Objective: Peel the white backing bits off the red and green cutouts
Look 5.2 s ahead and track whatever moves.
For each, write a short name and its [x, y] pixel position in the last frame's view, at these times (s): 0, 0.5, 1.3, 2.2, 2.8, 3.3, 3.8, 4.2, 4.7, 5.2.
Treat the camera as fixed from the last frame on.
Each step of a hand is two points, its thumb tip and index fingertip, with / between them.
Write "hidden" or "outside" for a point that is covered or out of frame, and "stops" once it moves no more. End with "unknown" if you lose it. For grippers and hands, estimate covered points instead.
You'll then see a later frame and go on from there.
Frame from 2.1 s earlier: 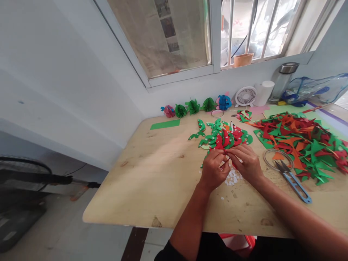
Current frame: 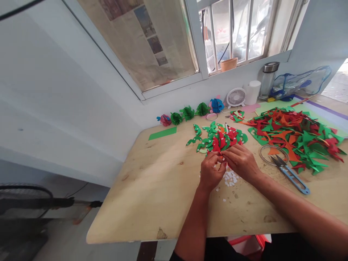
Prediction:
red paper cutout with white backing bits: [221, 157] [222, 158] [225, 164] [228, 166] [228, 166] [230, 167] [230, 167] [230, 167] [229, 166] [228, 165]
left hand: [224, 164]/[224, 166] [223, 166]/[225, 166] [222, 161]/[220, 164] [227, 165]/[225, 167] [227, 166]/[225, 166] [230, 167]/[227, 167] [231, 168]/[227, 168] [231, 168]/[227, 168] [228, 166]/[226, 167] [227, 165]/[226, 167]
right hand: [224, 156]/[221, 156] [226, 155]/[226, 160] [230, 150]/[228, 153] [227, 153]/[226, 158] [227, 152]/[225, 156] [230, 151]/[225, 153] stops

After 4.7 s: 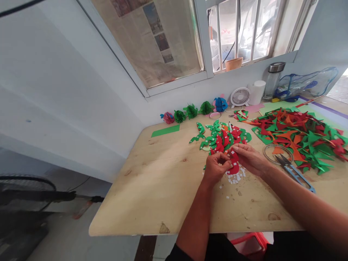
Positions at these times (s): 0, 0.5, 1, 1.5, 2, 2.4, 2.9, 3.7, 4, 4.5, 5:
red paper cutout with white backing bits: [233, 163] [232, 162] [232, 161] [231, 161] [231, 161] [232, 162] [232, 163] [225, 154] stops
left hand: [232, 163]/[230, 164] [231, 162]/[230, 164] [230, 162]/[229, 165] [230, 160]/[228, 162] [229, 161]/[228, 163] [230, 161]/[229, 163] [231, 161]/[228, 162] [223, 153]/[220, 154] [223, 155]/[220, 155] stops
right hand: [233, 148]/[231, 151] [232, 148]/[231, 151] [232, 147]/[231, 152] [231, 150]/[228, 152] [229, 151]/[228, 153] [229, 150]/[230, 155] [229, 149]/[229, 153] [229, 151]/[229, 156] [230, 151]/[229, 156] [229, 155]/[229, 156] [227, 160]/[225, 156]

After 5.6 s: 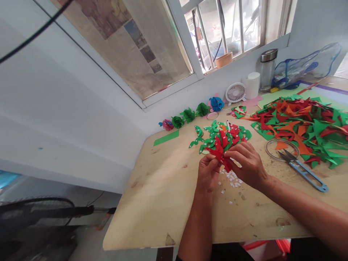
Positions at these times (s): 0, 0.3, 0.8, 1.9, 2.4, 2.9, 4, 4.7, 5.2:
right hand: [227, 158]/[224, 158] [226, 159]/[225, 160] [226, 159]/[225, 160] [227, 160]/[225, 162] [225, 161]/[225, 162] [226, 160]/[227, 165] [224, 157]/[224, 158] [224, 154]/[225, 160] [224, 155]/[225, 161]

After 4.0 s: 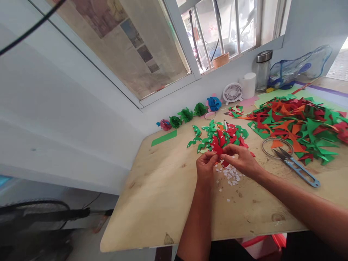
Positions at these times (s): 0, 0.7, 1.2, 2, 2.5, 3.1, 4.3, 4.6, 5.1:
left hand: [218, 156]/[217, 156] [216, 154]/[215, 155] [214, 155]/[214, 154] [214, 153]/[210, 150] [225, 159]/[223, 152] [222, 157]/[222, 153] [223, 159]/[225, 156] [223, 160]/[226, 156] [219, 155]/[218, 150]

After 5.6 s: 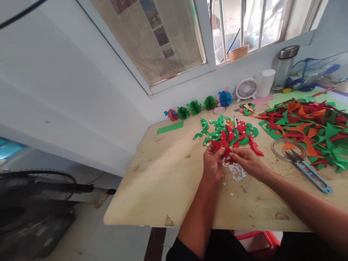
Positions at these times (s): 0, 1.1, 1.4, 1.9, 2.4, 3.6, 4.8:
left hand: [226, 148]/[220, 144] [228, 148]/[221, 143] [228, 148]/[222, 144] [225, 148]/[222, 146] [222, 145]/[223, 147] [226, 148]/[225, 150] [223, 147]/[223, 153]

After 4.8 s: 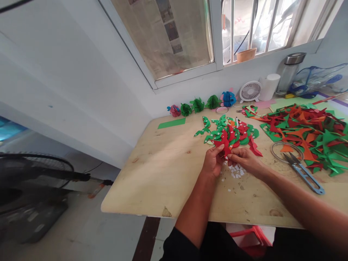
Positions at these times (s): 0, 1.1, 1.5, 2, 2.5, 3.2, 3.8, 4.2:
red paper cutout with white backing bits: [225, 148] [222, 146] [221, 147] [223, 146] [225, 145] [232, 146] stops
left hand: [224, 145]/[224, 150] [215, 140]/[218, 146] [212, 140]/[215, 143] [209, 139]/[217, 142] [222, 143]/[222, 148] [236, 152]/[236, 147] [230, 149]/[232, 147] [228, 147]/[230, 148]
right hand: [227, 156]/[230, 165] [227, 157]/[229, 167] [226, 158]/[229, 168] [227, 154]/[229, 164] [228, 151]/[230, 160] [234, 146]/[236, 154] [234, 144]/[233, 153] [234, 144]/[230, 153]

